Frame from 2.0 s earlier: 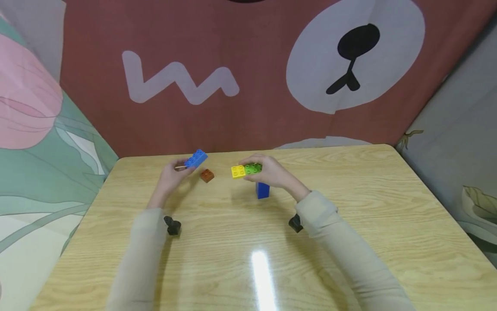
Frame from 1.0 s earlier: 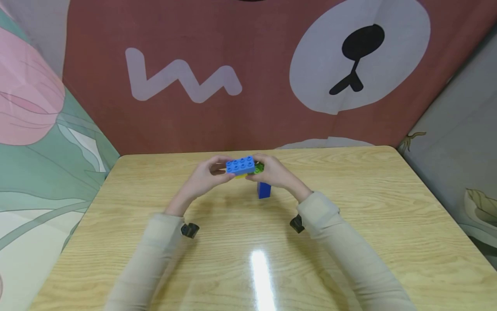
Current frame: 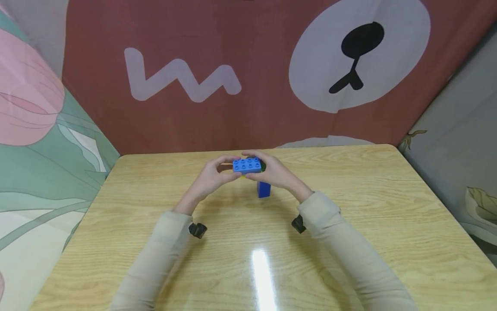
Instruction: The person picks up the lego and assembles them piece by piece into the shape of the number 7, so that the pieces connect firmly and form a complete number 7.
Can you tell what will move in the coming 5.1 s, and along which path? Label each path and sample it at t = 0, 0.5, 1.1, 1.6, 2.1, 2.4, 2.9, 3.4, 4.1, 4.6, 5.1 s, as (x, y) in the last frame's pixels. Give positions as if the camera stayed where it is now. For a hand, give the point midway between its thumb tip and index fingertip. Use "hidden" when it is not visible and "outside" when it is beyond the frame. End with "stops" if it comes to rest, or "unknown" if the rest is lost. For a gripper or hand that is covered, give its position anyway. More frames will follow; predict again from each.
right hand: (246, 165) (247, 165) (246, 170) (248, 167) (248, 168) (250, 167) (252, 169) (253, 169) (253, 170) (263, 165) (267, 168)

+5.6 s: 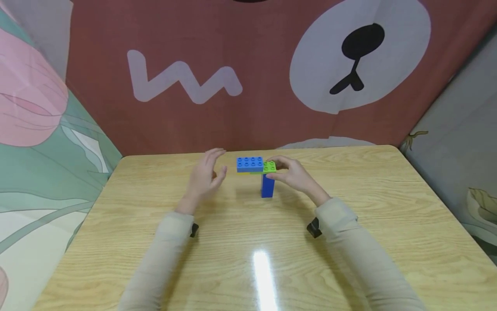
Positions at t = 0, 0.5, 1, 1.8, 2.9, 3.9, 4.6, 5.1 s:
brown 2x2 lego brick: (208, 174) (208, 174) (209, 175) (210, 175) (236, 143) (266, 157) (268, 158) (271, 160)
left hand: (228, 157) (207, 160) (210, 173) (210, 176) (237, 145) (266, 157) (268, 159) (263, 165)
right hand: (267, 168) (268, 168) (268, 168) (268, 168) (268, 168) (269, 168) (271, 157) (273, 157)

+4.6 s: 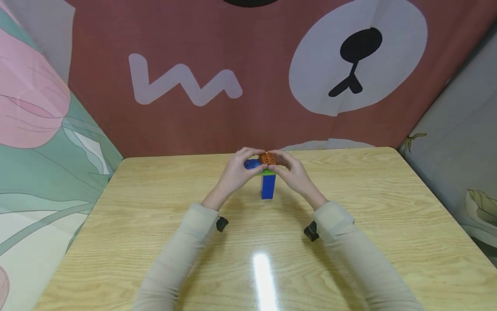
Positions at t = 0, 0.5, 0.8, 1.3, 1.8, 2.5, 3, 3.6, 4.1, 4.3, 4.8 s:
left hand: (268, 160) (263, 166) (263, 167) (266, 169) stops
right hand: (271, 159) (273, 159) (272, 162) (272, 165) stops

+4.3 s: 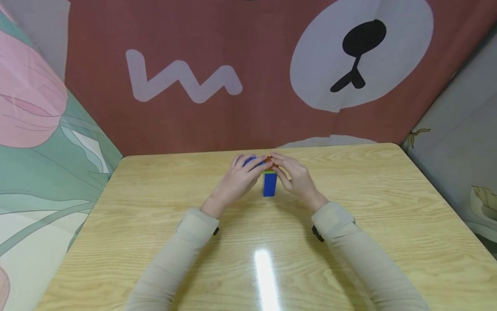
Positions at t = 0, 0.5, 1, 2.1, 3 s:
light blue 2x4 lego brick: (252, 161) (252, 160) (251, 164) (252, 162) (253, 172)
blue lego column with green and yellow top: (269, 183) (269, 183) (269, 183) (273, 187) (273, 196)
left hand: (267, 169) (267, 170) (243, 163) (244, 164) (245, 172)
right hand: (273, 165) (274, 165) (274, 165) (279, 161) (278, 174)

